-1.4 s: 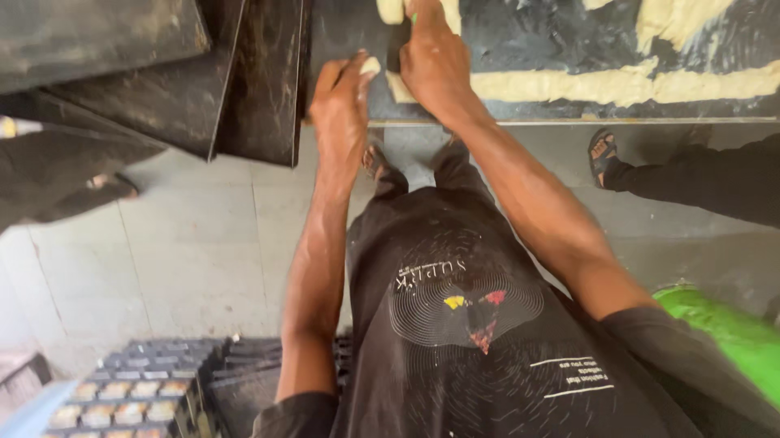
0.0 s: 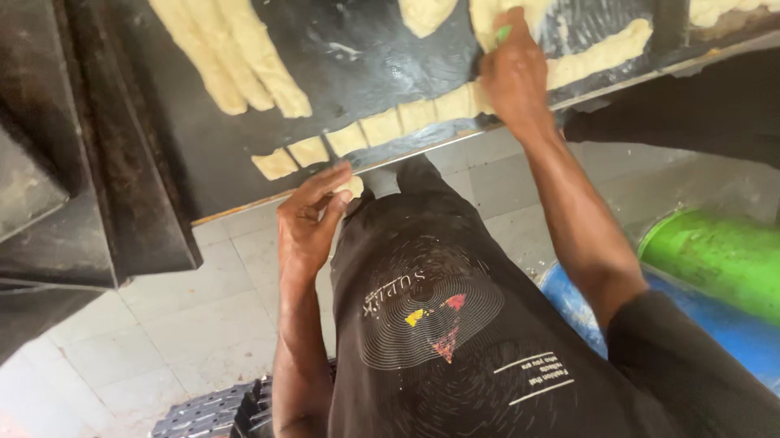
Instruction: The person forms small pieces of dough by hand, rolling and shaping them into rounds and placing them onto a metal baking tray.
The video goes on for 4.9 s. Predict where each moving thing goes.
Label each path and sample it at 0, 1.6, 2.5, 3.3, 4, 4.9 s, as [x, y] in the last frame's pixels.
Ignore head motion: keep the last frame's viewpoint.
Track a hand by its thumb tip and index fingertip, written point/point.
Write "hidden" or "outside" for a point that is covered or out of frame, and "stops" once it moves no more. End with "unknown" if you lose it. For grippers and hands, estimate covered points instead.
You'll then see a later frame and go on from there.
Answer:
green-handled dough scraper: [502, 34] hidden hidden hidden outside outside
small dough lump: [350, 187] [385, 141] [332, 18] [457, 117] [598, 84] hidden
left hand: [346, 195]/[344, 173] [390, 151]/[383, 119] [335, 11]/outside [441, 113]/[463, 93] [574, 91]/[585, 75] [516, 148]/[520, 123]
right hand: [496, 47]/[510, 8] [643, 6]/outside [370, 98]/[348, 81] [456, 129]/[459, 108] [602, 90]/[610, 80] unknown

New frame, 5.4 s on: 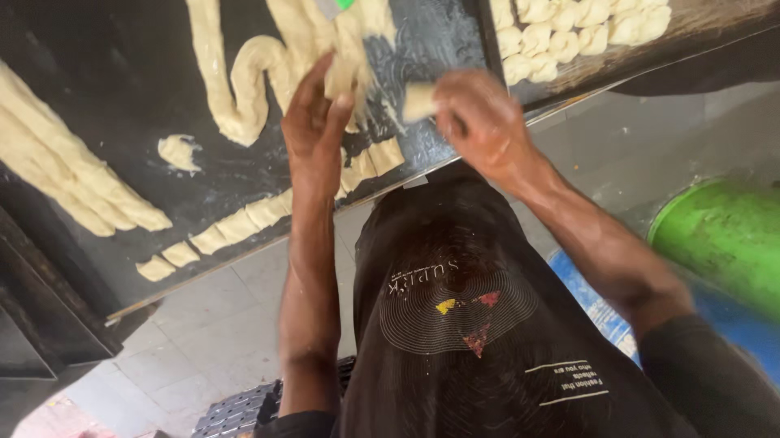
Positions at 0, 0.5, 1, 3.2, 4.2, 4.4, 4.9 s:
dough strip end piece: [420, 101] [413, 164] hidden hidden hidden hidden hidden
square dough piece: [385, 155] [391, 81] [359, 159] hidden hidden hidden hidden
square dough piece: [362, 167] [362, 167] [362, 167] [324, 180] [348, 179] [344, 208] [340, 208]
left hand: [346, 91]/[334, 55] [398, 81]/[396, 62] [375, 158]/[383, 126] [323, 205]/[328, 190] [359, 170]/[359, 149] [360, 198]/[353, 161] [357, 211]/[358, 193]
right hand: [437, 109]/[435, 103] [432, 155]/[414, 146] [390, 168]/[373, 155] [431, 5]/outside [408, 170]/[400, 148] [369, 180]/[356, 161] [368, 212]/[355, 180]

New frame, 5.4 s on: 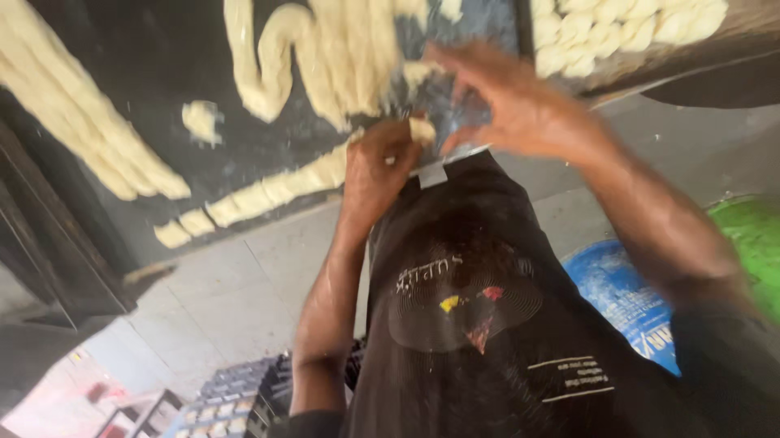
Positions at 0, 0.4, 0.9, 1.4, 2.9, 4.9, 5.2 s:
square dough piece: [457, 125] [512, 75] hidden hidden hidden hidden hidden
square dough piece: [331, 168] [331, 168] [331, 168] [331, 168] [349, 181] hidden hidden
square dough piece: [306, 180] [306, 180] [306, 180] [306, 180] [306, 180] [280, 193] [228, 175]
left hand: [423, 141]/[416, 120] [482, 102]/[499, 65] [273, 169]/[273, 155] [353, 198]/[340, 175] [351, 174]/[365, 144] [290, 206]/[290, 192] [246, 180]/[228, 161]
right hand: [441, 174]/[428, 155] [505, 92]/[501, 60] unknown

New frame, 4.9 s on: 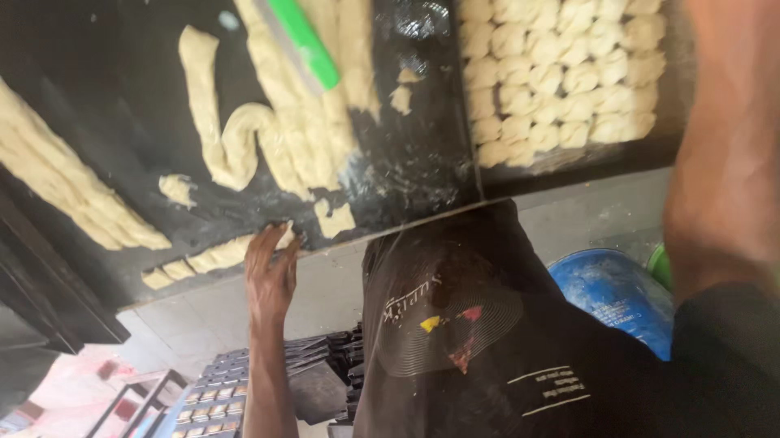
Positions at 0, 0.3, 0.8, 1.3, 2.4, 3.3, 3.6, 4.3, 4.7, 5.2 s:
square dough piece: [284, 236] [221, 236] [278, 243] [302, 276] [368, 202] hidden hidden hidden hidden hidden
square dough piece: [245, 246] [245, 246] [245, 246] [245, 246] [245, 246] [245, 246] [245, 246] [246, 185] [296, 212] [289, 243]
left hand: [293, 250]/[293, 238] [251, 233]/[234, 215] [305, 226]/[301, 200] [347, 235]/[343, 201] [378, 190]/[384, 163] [164, 279]/[146, 273] [223, 253]/[203, 238] [272, 159]/[260, 141] [318, 181]/[307, 158] [316, 218]/[318, 189]

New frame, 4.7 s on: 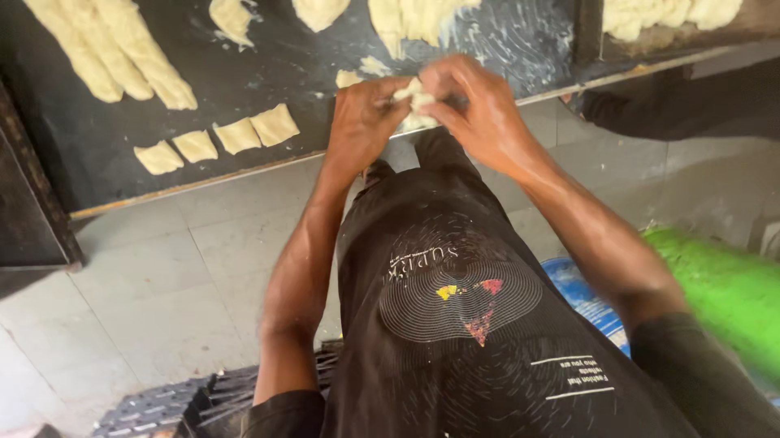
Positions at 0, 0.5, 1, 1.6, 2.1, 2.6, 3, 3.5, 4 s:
square dough piece: [416, 102] [418, 124] [427, 90] [535, 44] hidden hidden hidden hidden hidden
square dough piece: [275, 124] [275, 124] [275, 124] [275, 124] [275, 124] [203, 126] [200, 95] [374, 127] [404, 117]
left hand: [411, 96]/[403, 70] [411, 128]/[427, 93] [415, 97]/[413, 69] [490, 69]/[503, 56] outside [221, 139]/[200, 112] [202, 120]/[187, 85] [366, 147]/[366, 96] [393, 144]/[397, 115]
right hand: [428, 106]/[430, 80] [428, 131]/[430, 110] [451, 130]/[436, 116] [504, 83]/[524, 44] unknown

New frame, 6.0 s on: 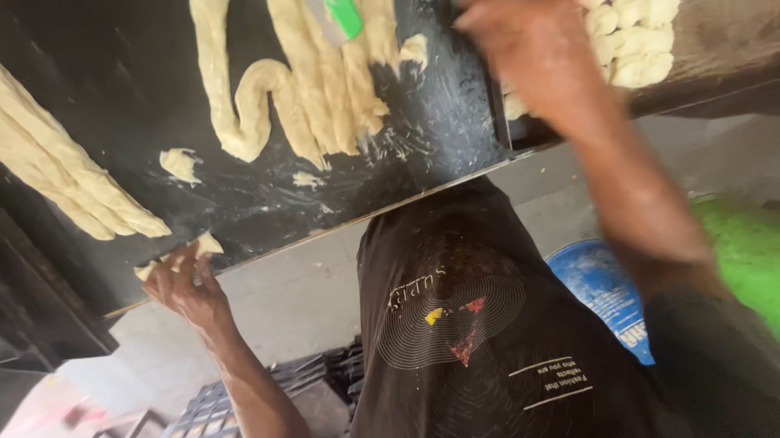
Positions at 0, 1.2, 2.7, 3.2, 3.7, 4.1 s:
square dough piece: [207, 245] [387, 196] hidden hidden hidden hidden
square dough piece: [206, 251] [206, 251] [206, 251] [206, 251] [202, 241] [327, 205]
left hand: [210, 250]/[195, 245] [381, 204]/[391, 172] [174, 248]/[167, 238] [213, 253]/[186, 243] [194, 245]/[194, 227] [336, 225]/[315, 182]

